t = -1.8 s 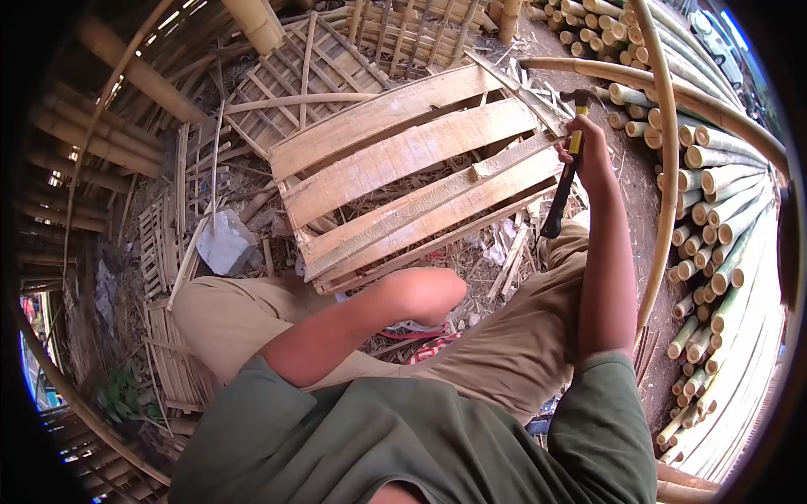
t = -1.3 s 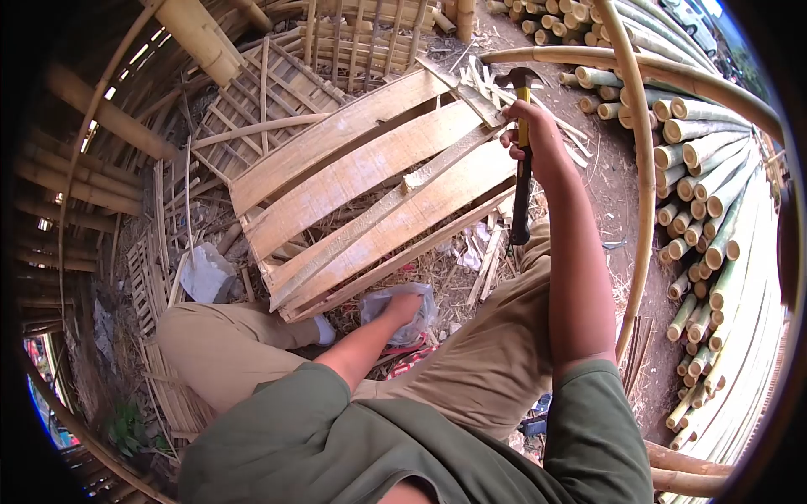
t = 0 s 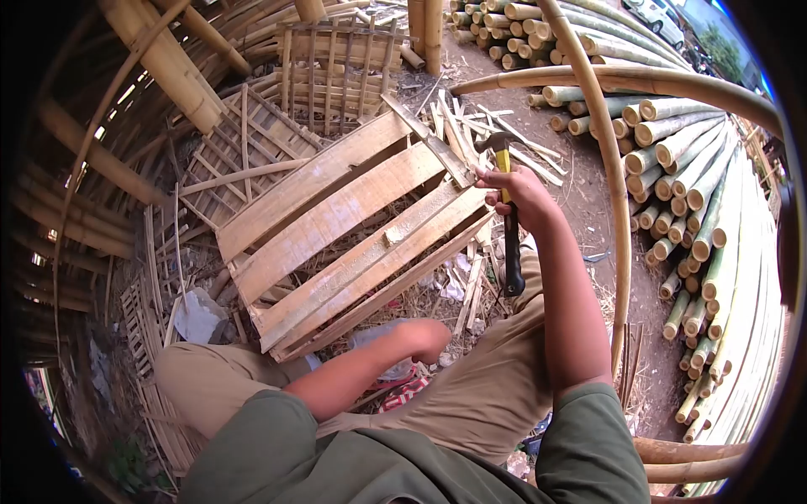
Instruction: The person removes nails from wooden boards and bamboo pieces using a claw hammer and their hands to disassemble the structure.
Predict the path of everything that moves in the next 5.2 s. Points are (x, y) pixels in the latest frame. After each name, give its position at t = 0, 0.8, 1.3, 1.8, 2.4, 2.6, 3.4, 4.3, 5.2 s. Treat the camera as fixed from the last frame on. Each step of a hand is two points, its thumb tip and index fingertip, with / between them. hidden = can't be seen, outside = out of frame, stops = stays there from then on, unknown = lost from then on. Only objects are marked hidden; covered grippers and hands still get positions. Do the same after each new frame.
claw hammer with yellow and black handle: (508, 212) (524, 219) (525, 229) (513, 226) (519, 188) (522, 185) (506, 197) (554, 173) (490, 180)
flat bamboo slat: (371, 256) (454, 242) (468, 238) (442, 252) (472, 240) (471, 259) (493, 230) (477, 248) (373, 200)
L-shaped bamboo slat with thin strip attached: (431, 141) (439, 131) (443, 137) (447, 139) (442, 123) (433, 128) (428, 140) (357, 101) (311, 146)
left hand: (422, 355)/(420, 352) (495, 180)/(492, 175) (495, 187)/(494, 183) (447, 205)/(440, 203) (438, 307)/(435, 304) (434, 307)/(431, 303) (425, 117)/(423, 118) (327, 54)/(334, 58) (299, 117)/(301, 121)
right hand: (479, 172)/(483, 180) (505, 185)/(522, 192) (503, 195)/(517, 209) (504, 192)/(515, 190) (510, 161)/(518, 165) (504, 160)/(511, 166) (477, 196)/(486, 189) (542, 135)/(567, 143) (480, 146)/(490, 150)

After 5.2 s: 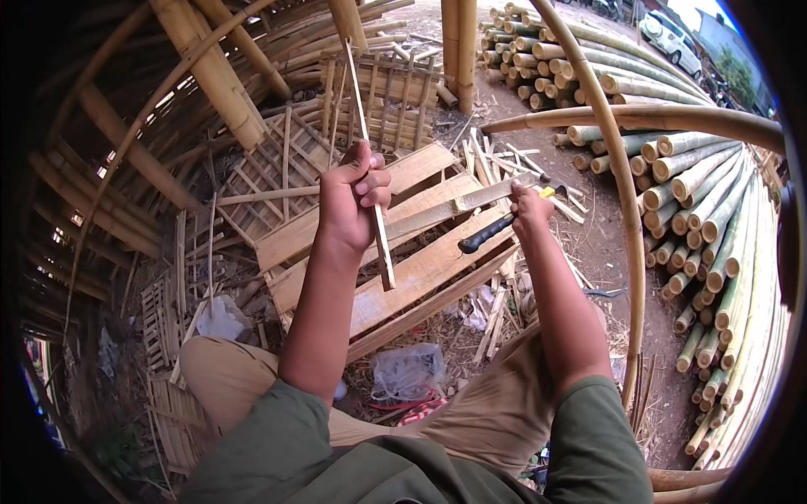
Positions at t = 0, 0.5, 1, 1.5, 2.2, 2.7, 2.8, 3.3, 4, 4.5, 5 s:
claw hammer with yellow and black handle: (517, 214) (518, 245) (438, 222) (295, 234) stops
flat bamboo slat: (422, 219) (389, 241) (315, 247) stops
L-shaped bamboo slat with thin strip attached: (369, 170) (342, 181) (230, 209) (217, 210) (207, 204) (210, 203) (212, 203) (197, 211) (196, 204) (193, 202) (176, 212)
left hand: (361, 144)/(363, 147) (343, 157)/(343, 160) (225, 190)/(222, 189) (204, 187)/(204, 187) (200, 185)/(199, 184) (203, 182)/(204, 181) (204, 181)/(207, 181) (177, 189)/(178, 192) (175, 190)/(179, 191) (169, 192)/(174, 193) (173, 195)/(177, 199)
right hand: (509, 182)/(517, 186) (489, 216)/(511, 225) (420, 213)/(426, 215) (250, 242)/(259, 271) (259, 261)/(244, 292) (262, 264)/(245, 279) (263, 266)/(246, 277) (262, 259)/(254, 271) (245, 273)/(244, 255) (242, 289)/(235, 263) (263, 236)/(261, 229)

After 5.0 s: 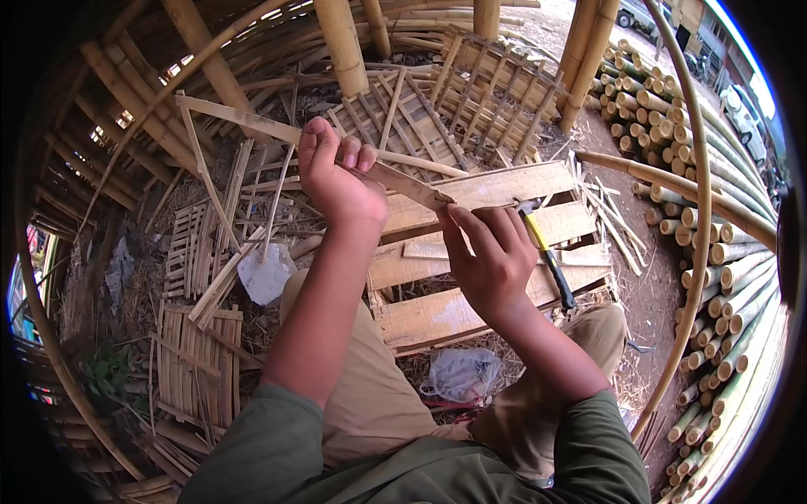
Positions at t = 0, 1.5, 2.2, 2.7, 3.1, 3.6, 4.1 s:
L-shaped bamboo slat with thin strip attached: (315, 142) (305, 129) (337, 97) (335, 105) (337, 91) (330, 88) (332, 108)
small metal nail: hidden hidden (395, 120) (392, 119) (400, 119) (388, 115) (379, 114)
left hand: (319, 118)/(322, 126) (351, 114)/(345, 117) (406, 117)/(405, 120) (406, 116)/(405, 116) (413, 113)/(410, 115) (397, 112)/(397, 112) (390, 113)/(391, 116)
right hand: (448, 217)/(455, 210) (453, 207)/(458, 197) (459, 231)/(463, 231) (471, 227)/(477, 228) (447, 232)/(455, 228) (441, 226)/(444, 220) (426, 212)/(422, 182)

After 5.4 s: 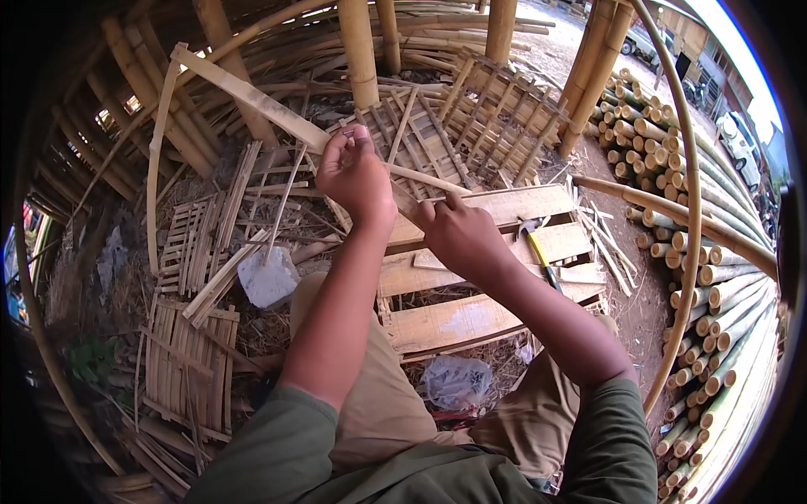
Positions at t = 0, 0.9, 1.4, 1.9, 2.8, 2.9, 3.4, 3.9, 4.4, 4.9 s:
claw hammer with yellow and black handle: (542, 258) (539, 258) (541, 260) (542, 266) (558, 257) (557, 254) (613, 257) (600, 250) (575, 234) (520, 258)
flat bamboo slat: (431, 261) (431, 261) (431, 261) (431, 261) (431, 261) (431, 261) (522, 269) (494, 264) (475, 251) (472, 259)
L-shaped bamboo slat with thin strip attached: (306, 132) (350, 106) (447, 148) (467, 168) (470, 168) (470, 166) (455, 172) (428, 172) (419, 178) (451, 182)
small metal nail: (352, 134) (420, 144) (464, 181) (479, 202) (479, 196) (479, 196) (470, 192) (438, 196) (430, 205) (467, 205)
left hand: (359, 130)/(361, 130) (429, 143)/(426, 141) (474, 187)/(472, 184) (487, 208)/(483, 204) (490, 202)/(488, 200) (490, 201)/(487, 201) (479, 198)/(476, 199) (448, 205)/(446, 205) (438, 210)/(437, 211) (477, 214)/(474, 213)
right hand: (437, 222)/(442, 218) (546, 275)/(554, 272) (546, 276)/(554, 271) (564, 268)/(577, 262) (545, 259)/(563, 279) (546, 257)/(563, 275) (596, 252)/(608, 269) (580, 261)/(593, 271) (556, 240)/(565, 249) (497, 262)/(492, 270)

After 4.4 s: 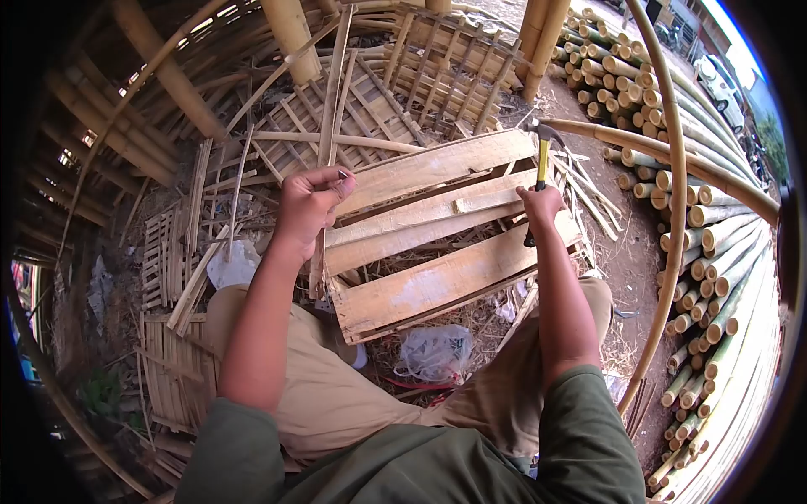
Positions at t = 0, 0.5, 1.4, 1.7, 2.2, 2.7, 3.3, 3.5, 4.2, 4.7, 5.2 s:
claw hammer with yellow and black handle: (540, 180) (469, 216) (550, 205) (579, 195) (561, 199) (552, 201) (544, 194) (552, 194) (570, 192) (558, 205) (559, 209)
flat bamboo slat: (429, 212) (423, 222) (423, 222) (423, 222) (414, 227) (424, 228) (415, 211) (416, 206) (412, 153) (398, 236) (438, 248)
L-shaped bamboo slat with thin strip attached: (327, 149) (365, 146) (481, 120) (531, 133) (536, 149) (531, 152) (526, 152) (524, 149) (521, 135) (502, 160) (503, 159)
small metal nail: (343, 175) (388, 167) (505, 155) (495, 171) (479, 196) (464, 220) (443, 202) (442, 199) (397, 171) hidden hidden
left hand: (353, 179)/(353, 180) (399, 175)/(398, 175) (515, 163)/(512, 161) (487, 199)/(484, 194) (462, 227)/(465, 225) (469, 222)/(470, 218) (448, 203)/(452, 196) (447, 199)/(450, 193) (406, 165)/(405, 165) (443, 219)/(444, 213) (489, 232)/(491, 228)
right hand: (518, 189)/(530, 199) (438, 224)/(439, 233) (518, 213)/(523, 216) (554, 197)/(556, 198) (544, 214)/(549, 216) (539, 218)/(544, 218) (534, 207)/(537, 212) (534, 204)/(534, 202) (548, 204)/(561, 203) (545, 214)/(547, 216) (543, 232)/(557, 231)

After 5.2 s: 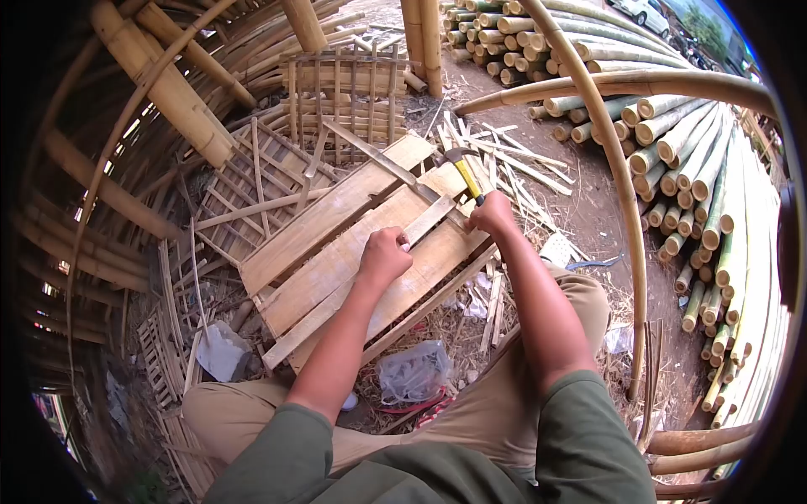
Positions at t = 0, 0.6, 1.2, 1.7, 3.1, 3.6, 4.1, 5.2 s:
claw hammer with yellow and black handle: (475, 195) (470, 195) (471, 191) (469, 194) (467, 193) (464, 193) (465, 196) (477, 217)
flat bamboo slat: (359, 281) (359, 275) (354, 276) (355, 278) (361, 276) (367, 279) (380, 273) (354, 275)
L-shaped bamboo slat with thin strip attached: (397, 171) (391, 166) (386, 164) stops
small metal nail: hidden hidden (391, 245) (386, 245) (389, 243) (433, 208) (438, 207) (441, 212)
left hand: (403, 248)/(404, 244) (398, 247)/(397, 243) (395, 244)/(395, 239) (394, 245)/(392, 241) (393, 243)/(392, 239) (434, 209)/(431, 205) (437, 208)/(435, 206) (441, 211)/(434, 207)
right hand: (465, 225)/(481, 217) (452, 215)/(471, 213) (449, 210)/(466, 215) (448, 210)/(466, 214) (443, 209)/(461, 217) (442, 210)/(462, 215) (447, 213)/(460, 216) (479, 223)/(489, 241)

